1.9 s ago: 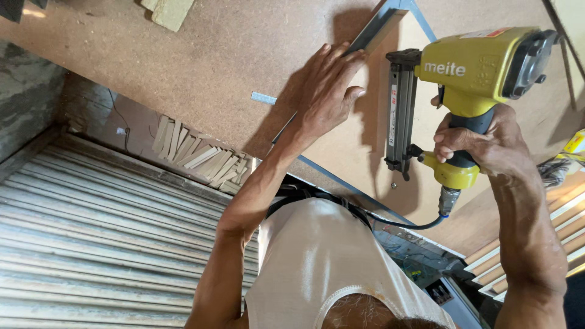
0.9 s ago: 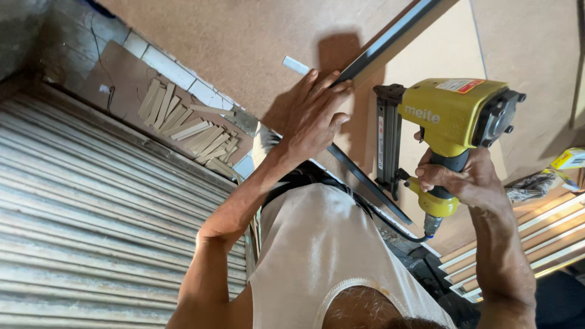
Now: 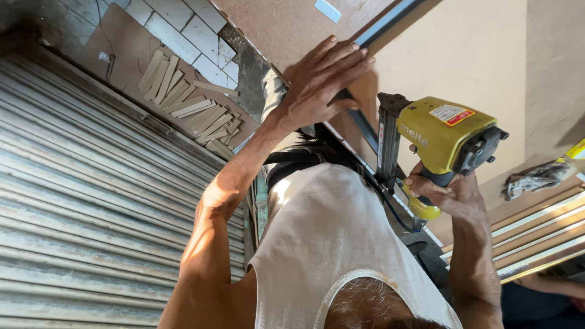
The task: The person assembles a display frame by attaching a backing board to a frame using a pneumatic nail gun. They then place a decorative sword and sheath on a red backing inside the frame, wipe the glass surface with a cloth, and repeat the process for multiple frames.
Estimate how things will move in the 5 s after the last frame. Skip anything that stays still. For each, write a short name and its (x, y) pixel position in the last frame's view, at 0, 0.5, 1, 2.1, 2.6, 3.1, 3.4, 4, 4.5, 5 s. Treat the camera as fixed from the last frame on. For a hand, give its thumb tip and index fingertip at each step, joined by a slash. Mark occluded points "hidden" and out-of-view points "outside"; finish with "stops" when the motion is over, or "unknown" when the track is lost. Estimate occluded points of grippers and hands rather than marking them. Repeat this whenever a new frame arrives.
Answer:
yellow pneumatic nail gun: (434, 151) (429, 165) (435, 183) (404, 179) (429, 177) (437, 185) (458, 204) (455, 200) (473, 205) (511, 189)
left hand: (360, 96)/(369, 66) (367, 86)/(386, 72) (355, 78)/(377, 57) (372, 107)/(427, 91) (382, 93)/(431, 87) (382, 102)/(433, 85) (408, 122)/(451, 111) (415, 131)/(448, 129) (408, 137)/(449, 131) (418, 12)/outside
right hand: (408, 184)/(416, 156) (398, 193)/(405, 177) (399, 199)/(409, 179) (375, 194)/(376, 190) (391, 195)/(400, 181) (399, 201)/(406, 186) (419, 214)/(429, 199) (418, 212)/(427, 198) (447, 216)/(452, 202) (476, 171)/(486, 171)

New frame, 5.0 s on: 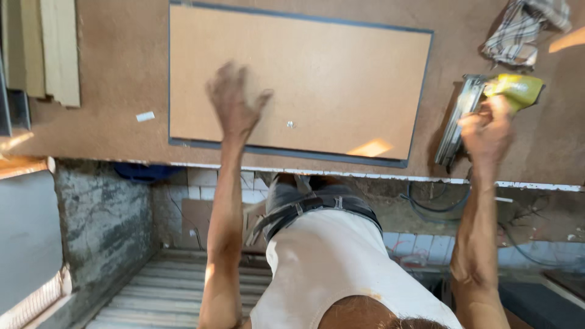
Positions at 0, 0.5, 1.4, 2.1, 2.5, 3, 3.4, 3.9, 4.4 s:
yellow pneumatic nail gun: (489, 110) (509, 121) stops
sword display frame with backing board: (294, 84) (325, 60) (503, 148) outside outside hidden hidden hidden hidden
empty glass-front frame with white border: hidden hidden hidden hidden hidden outside outside (171, 109) (364, 154)
left hand: (272, 98)/(245, 74) (174, 23)/(189, 43) (465, 46)/(469, 57) (443, 88)/(457, 104) (293, 124)/(303, 113) outside outside (95, 222)/(92, 198) (251, 170)/(250, 151)
right hand: (469, 119)/(477, 110) (469, 77)/(463, 77) (527, 311)/(516, 311) outside unknown

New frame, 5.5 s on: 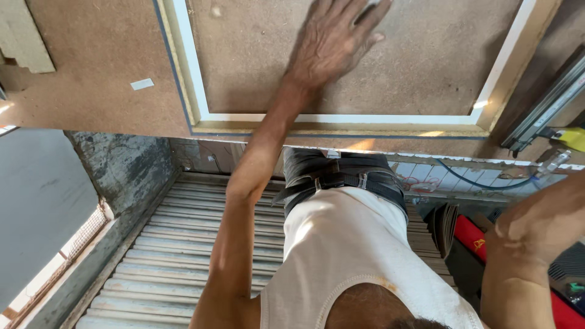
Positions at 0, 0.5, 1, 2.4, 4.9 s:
empty glass-front frame with white border: (356, 50) (356, 50) (362, 54) (371, 31) hidden
checked cloth: hidden (426, 68) (296, 76) (409, 90) (381, 31)
right hand: (425, 90)/(425, 70) (398, 98)/(392, 57) (267, 99)/(255, 38) (413, 70)/(460, 73) (354, 73)/outside

